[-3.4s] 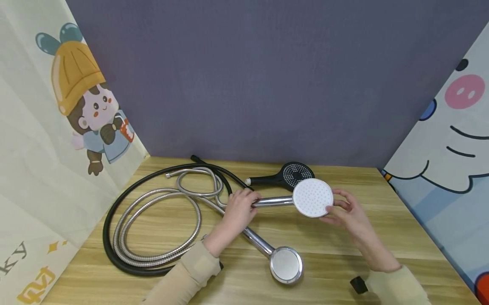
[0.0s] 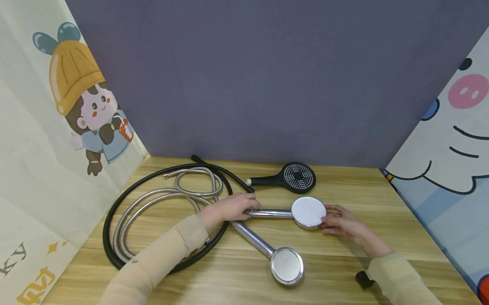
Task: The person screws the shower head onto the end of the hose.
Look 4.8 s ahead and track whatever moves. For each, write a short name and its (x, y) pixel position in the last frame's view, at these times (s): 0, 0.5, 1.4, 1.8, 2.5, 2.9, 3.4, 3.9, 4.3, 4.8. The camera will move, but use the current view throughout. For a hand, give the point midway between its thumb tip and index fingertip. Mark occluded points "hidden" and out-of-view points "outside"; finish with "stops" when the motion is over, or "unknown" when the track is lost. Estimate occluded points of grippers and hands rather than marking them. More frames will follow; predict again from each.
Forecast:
left hand: (259, 215) (257, 203) (258, 180) (260, 177) (260, 181) (263, 184) (271, 190) (277, 195) (277, 196) (272, 190)
right hand: (327, 215) (332, 211) (328, 188) (326, 184) (321, 182) (321, 184) (320, 188) (320, 190) stops

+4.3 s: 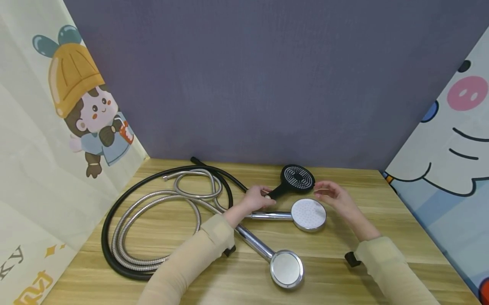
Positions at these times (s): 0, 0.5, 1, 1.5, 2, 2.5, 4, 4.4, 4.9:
black shower head: (288, 183) (286, 183) (286, 184) (285, 186) (285, 186) (287, 182) (297, 167) (297, 165) (300, 165)
right hand: (319, 192) (318, 194) (313, 197) (306, 199) (298, 204) (293, 203) (290, 188) stops

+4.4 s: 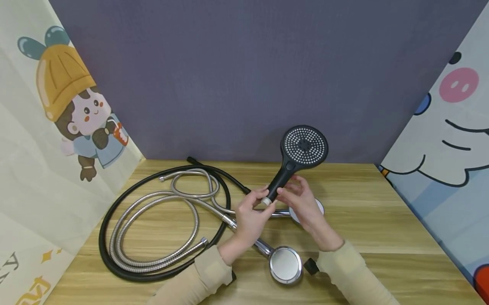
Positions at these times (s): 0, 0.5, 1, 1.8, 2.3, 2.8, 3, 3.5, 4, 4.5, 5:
black shower head: (293, 162) (297, 162) (301, 162) (302, 162) (301, 162) (302, 164) (301, 165) (300, 166) (305, 164) (307, 160) (311, 157)
left hand: (275, 199) (279, 203) (281, 203) (281, 207) (282, 208) (285, 212) (285, 214) (283, 214) (278, 214) (261, 193) (250, 177)
right hand: (287, 183) (290, 182) (294, 184) (295, 186) (298, 183) (303, 181) (305, 181) (304, 181) (308, 178) (310, 174) (314, 172)

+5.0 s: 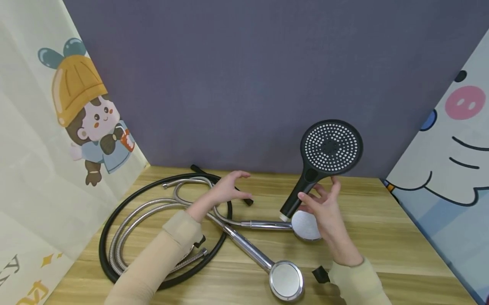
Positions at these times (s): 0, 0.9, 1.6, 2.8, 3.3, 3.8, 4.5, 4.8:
black shower head: (316, 169) (318, 168) (317, 168) (317, 168) (321, 167) (322, 161) (334, 159) (336, 158)
left hand: (254, 186) (247, 196) (244, 201) (248, 196) (250, 193) (254, 194) (264, 188) (268, 187)
right hand: (318, 183) (320, 182) (320, 182) (320, 181) (325, 180) (326, 174) (333, 169) (334, 169)

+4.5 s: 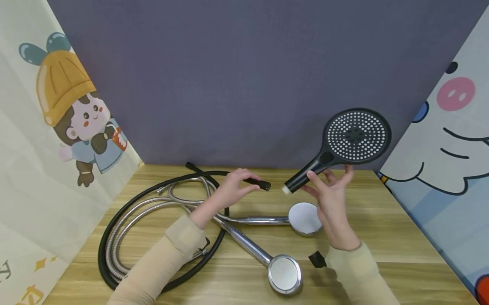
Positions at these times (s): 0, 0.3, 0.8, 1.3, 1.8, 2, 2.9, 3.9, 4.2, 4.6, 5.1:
black shower head: (332, 154) (334, 154) (337, 156) (340, 158) (343, 158) (343, 159) (344, 160) (344, 164) stops
black shower hose: (125, 203) (127, 204) (127, 207) (126, 210) (125, 210) (126, 211) (124, 214) stops
left hand: (262, 185) (267, 184) (273, 183) (274, 183) (277, 181) stops
right hand: (331, 164) (333, 164) (335, 166) (339, 167) (341, 169) (340, 169) (340, 171) stops

